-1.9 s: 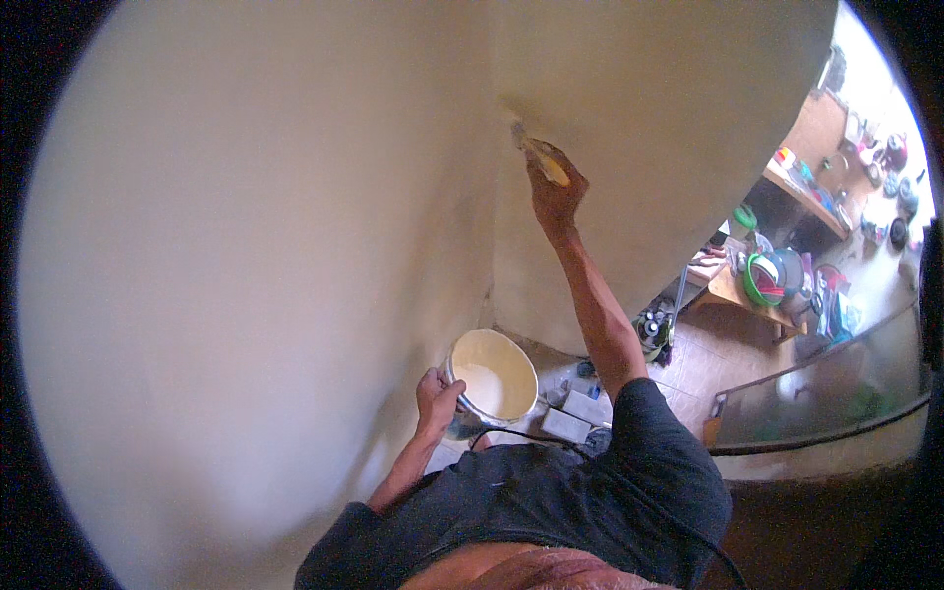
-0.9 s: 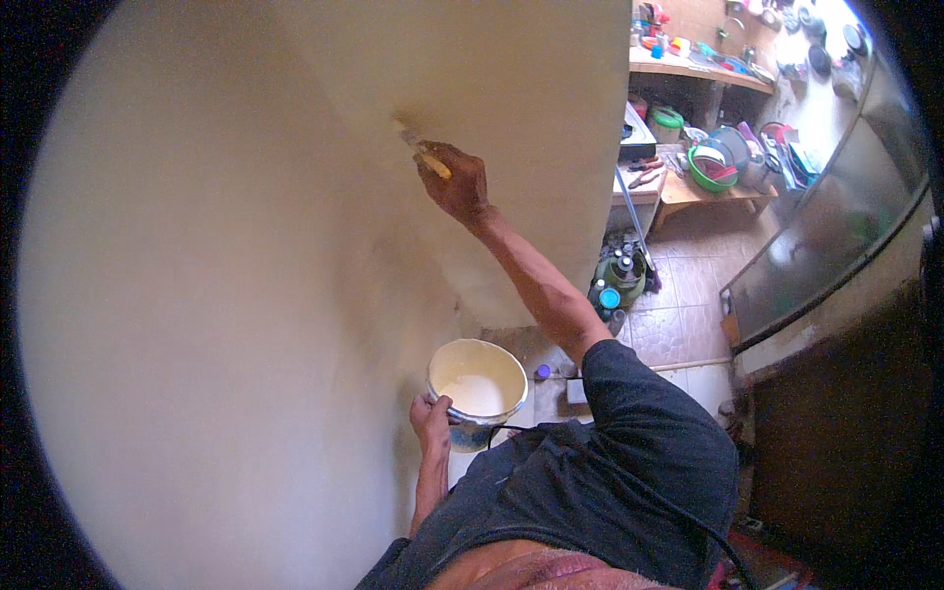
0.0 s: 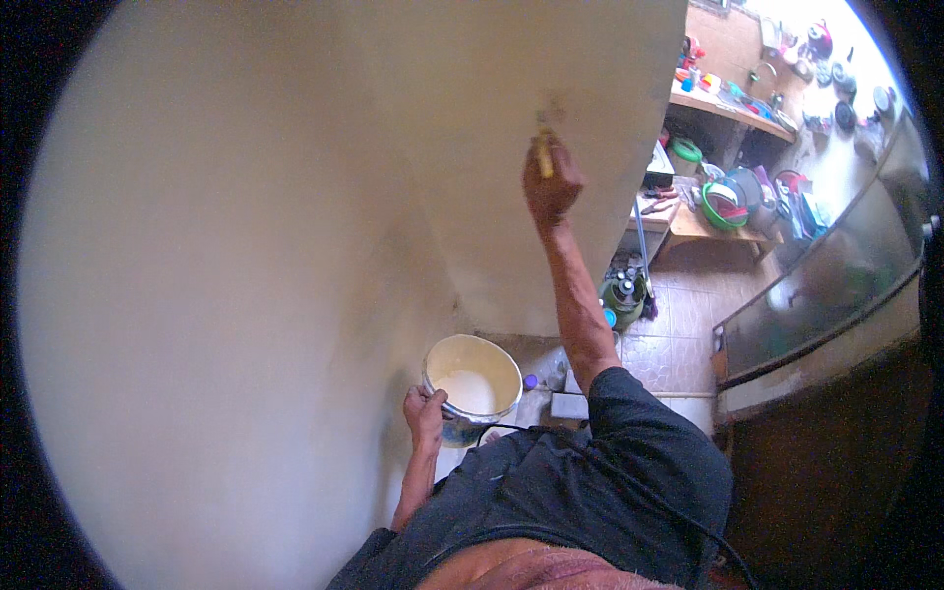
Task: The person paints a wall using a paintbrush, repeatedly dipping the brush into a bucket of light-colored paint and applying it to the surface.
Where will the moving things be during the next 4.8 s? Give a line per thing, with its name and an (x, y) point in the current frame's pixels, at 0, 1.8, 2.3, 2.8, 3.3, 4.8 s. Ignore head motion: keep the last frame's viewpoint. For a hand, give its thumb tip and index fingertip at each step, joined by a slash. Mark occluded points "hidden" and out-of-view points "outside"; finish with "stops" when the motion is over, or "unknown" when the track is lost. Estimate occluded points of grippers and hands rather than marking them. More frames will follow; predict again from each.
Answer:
white paint bucket: (470, 383) (475, 371) (478, 371) (479, 373) (486, 368) (488, 353)
yellow-handled paintbrush: (544, 142) (479, 346) (505, 329) (478, 353) (498, 325) (497, 327)
left hand: (442, 393)/(433, 394) (443, 380)/(433, 383) (444, 381)/(435, 383) (450, 383)/(437, 387) (448, 379)/(437, 381) (454, 374)/(442, 376)
right hand: (535, 145)/(547, 136) (488, 352)/(481, 344) (505, 337)/(504, 327) (490, 343)/(484, 343) (500, 338)/(492, 324) (508, 326)/(504, 330)

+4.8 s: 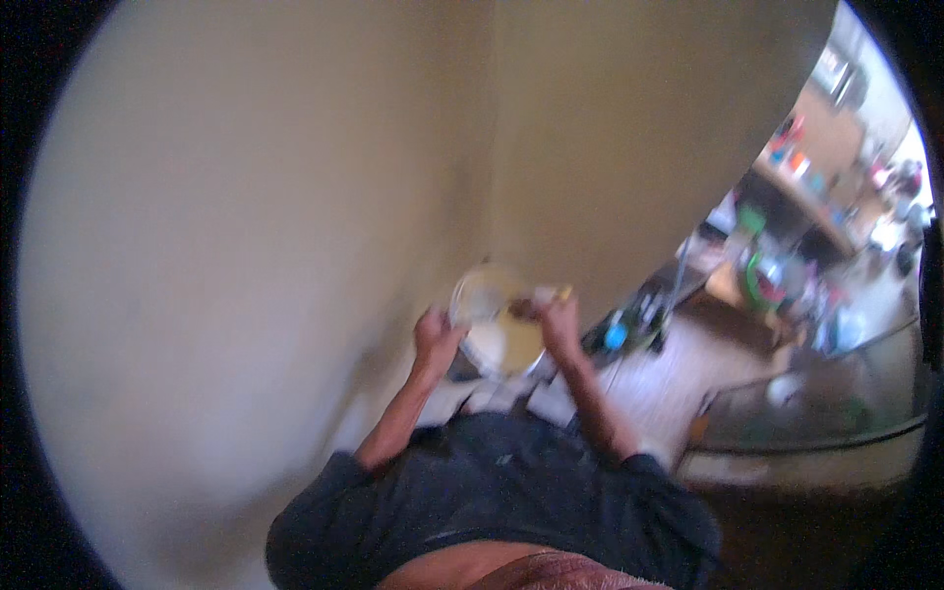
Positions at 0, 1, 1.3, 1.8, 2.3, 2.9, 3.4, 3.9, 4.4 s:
white paint bucket: (499, 322) (497, 327) (494, 331) (499, 332) (493, 333) stops
yellow-handled paintbrush: (516, 301) (543, 294) (511, 298) (532, 295) (510, 312) (519, 304) (545, 266) (542, 115) (722, 228)
right hand: (527, 304)/(522, 307) (538, 300)/(540, 295) (525, 293)/(519, 295) (535, 306)/(538, 293) (523, 307)/(519, 307) (522, 306)/(523, 305) (553, 275)/(553, 269) (542, 125)/(550, 116) (707, 230)/(716, 225)

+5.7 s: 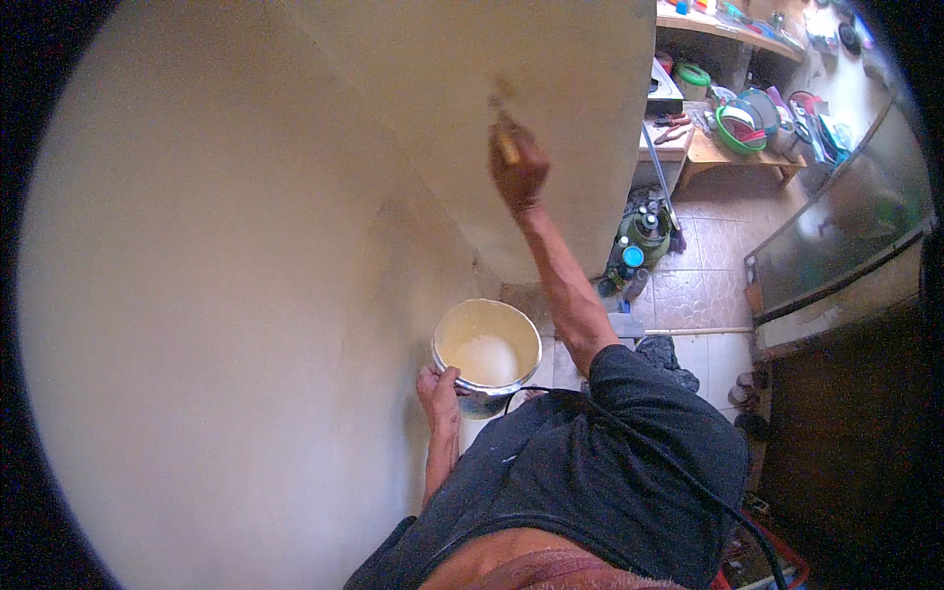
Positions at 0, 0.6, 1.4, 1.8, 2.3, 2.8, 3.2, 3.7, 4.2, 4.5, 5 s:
white paint bucket: (487, 351) (484, 338) (494, 335) stops
yellow-handled paintbrush: (504, 130) (500, 276) (494, 309) (488, 308) (496, 306) (497, 297) (514, 291) (501, 296) (502, 313) (500, 295) (500, 315)
left hand: (453, 368)/(446, 370) (455, 364)/(448, 367) (465, 352)/(456, 356) stops
right hand: (497, 136)/(502, 130) (505, 279)/(505, 272) (498, 306)/(501, 303) (505, 315)/(492, 306) (506, 296)/(502, 298) (511, 306)/(503, 295) (515, 294)/(517, 291) (511, 301)/(503, 292) (512, 303)/(508, 307) (512, 305)/(504, 294) (508, 305)/(506, 305)

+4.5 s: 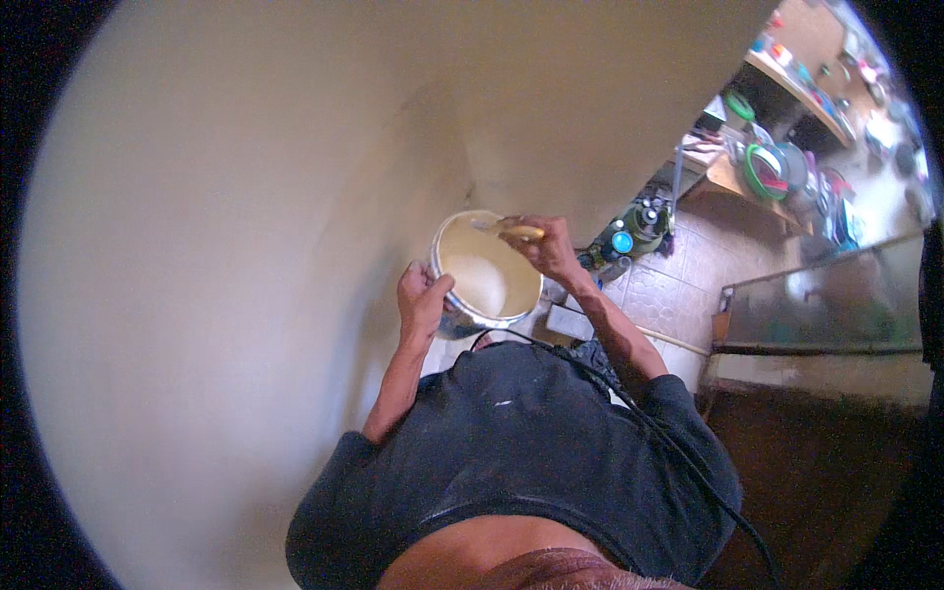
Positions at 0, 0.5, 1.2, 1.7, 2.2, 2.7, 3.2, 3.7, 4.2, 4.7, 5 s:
white paint bucket: (485, 271) (483, 265) (472, 284) (477, 278) (464, 285) (471, 278) (469, 281) (475, 277) (494, 260) (511, 230) (514, 234)
yellow-handled paintbrush: (501, 229) (495, 250) (476, 70) (692, 139) (466, 71) (722, 153) (481, 82) (672, 127) (640, 162) (540, 212) (542, 208)
left hand: (449, 276)/(437, 278) (452, 274)/(440, 274) (438, 295)/(429, 296) (440, 287)/(431, 285) (430, 294)/(421, 291) (435, 288)/(426, 285) (435, 293)/(425, 292) (442, 286)/(434, 282) (459, 252)/(445, 255) (467, 220)/(456, 221) (471, 227)/(460, 228)
right hand: (511, 243)/(507, 229) (509, 241)/(505, 242) (485, 87)/(489, 75) (677, 143)/(686, 138) (472, 81)/(478, 70) (715, 164)/(721, 159) (477, 89)/(484, 80) (666, 131)/(674, 124) (659, 170)/(660, 168) (538, 205)/(556, 204) (543, 201)/(553, 196)

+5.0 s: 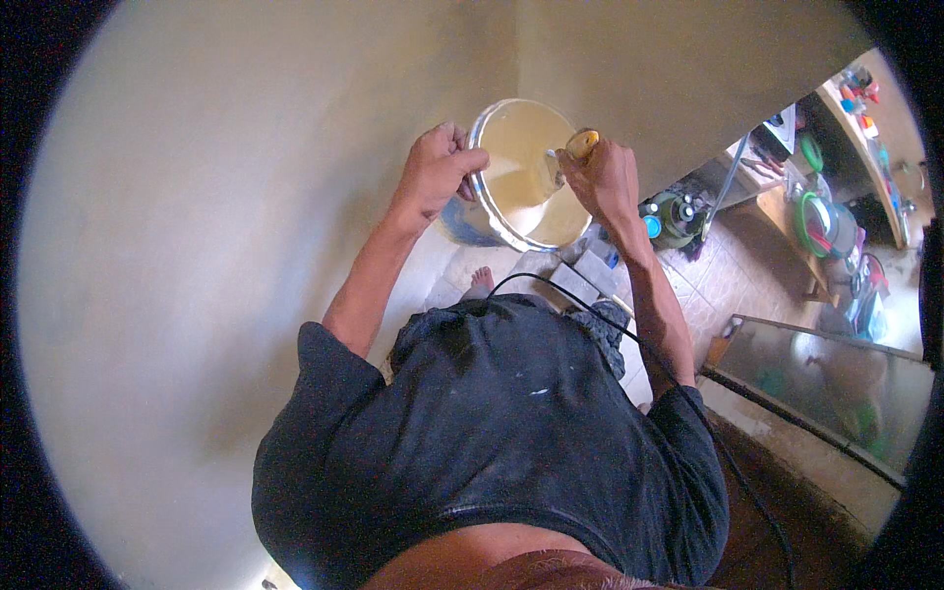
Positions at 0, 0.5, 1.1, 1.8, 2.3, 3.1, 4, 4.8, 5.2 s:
white paint bucket: (524, 176) (530, 178) (547, 191) (539, 176) (541, 175) (542, 170) (532, 154) (536, 165) (522, 159)
yellow-handled paintbrush: (563, 161) (593, 146) (578, 145) (567, 146) (587, 133) hidden hidden hidden hidden
left hand: (483, 156)/(473, 155) (492, 167)/(481, 164) (510, 178)/(500, 172) (509, 172)/(496, 165) (506, 172)/(490, 168) (514, 166)/(496, 163) (503, 154)/(486, 151) (505, 161)/(491, 156) (489, 157)/(473, 155)
right hand: (565, 154)/(578, 153) (596, 152)/(599, 141) (588, 152)/(588, 143) (584, 141)/(580, 143) (597, 141)/(600, 127) unknown

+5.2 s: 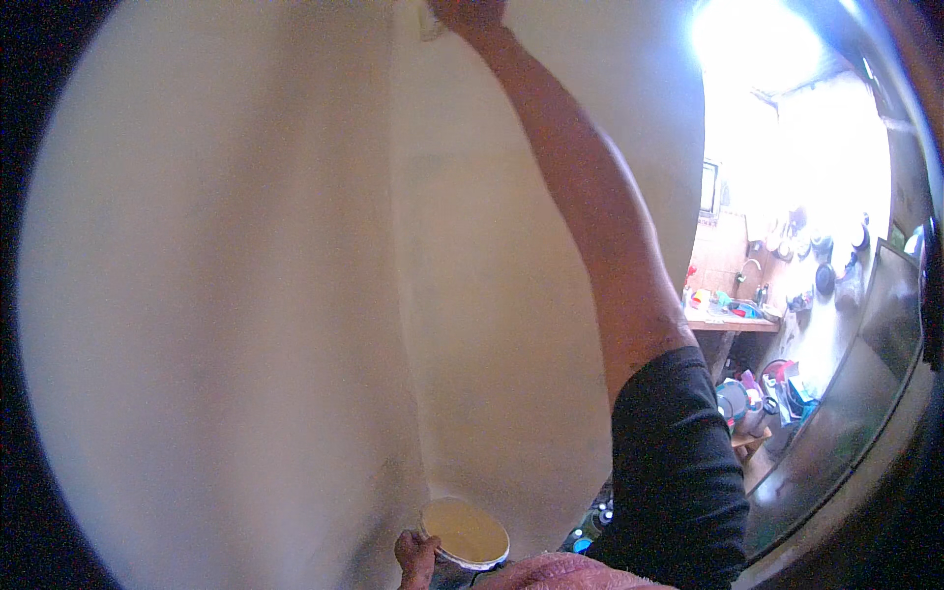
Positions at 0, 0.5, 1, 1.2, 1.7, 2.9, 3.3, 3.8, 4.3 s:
white paint bucket: (465, 537) (472, 538) (475, 543) (471, 544) (479, 543) (467, 556) (473, 554) (482, 552) (482, 553)
yellow-handled paintbrush: (431, 18) (428, 31) (426, 45) (487, 36) hidden (739, 91) (598, 444) (499, 536) (502, 530)
left hand: (438, 542)/(423, 543) (449, 541)/(436, 540) (453, 544)/(439, 546) (445, 547)/(430, 546) (458, 544)/(443, 545) (444, 553)/(432, 554) (440, 551)/(426, 554) (451, 549)/(439, 547) (452, 552)/(440, 550)
right hand: outside (731, 6)/(741, 11) (432, 7)/outside (506, 6)/outside (693, 16)/(697, 7) (756, 85)/(751, 81) (616, 440)/(613, 425) (496, 534)/(512, 534) (496, 529)/(511, 527)

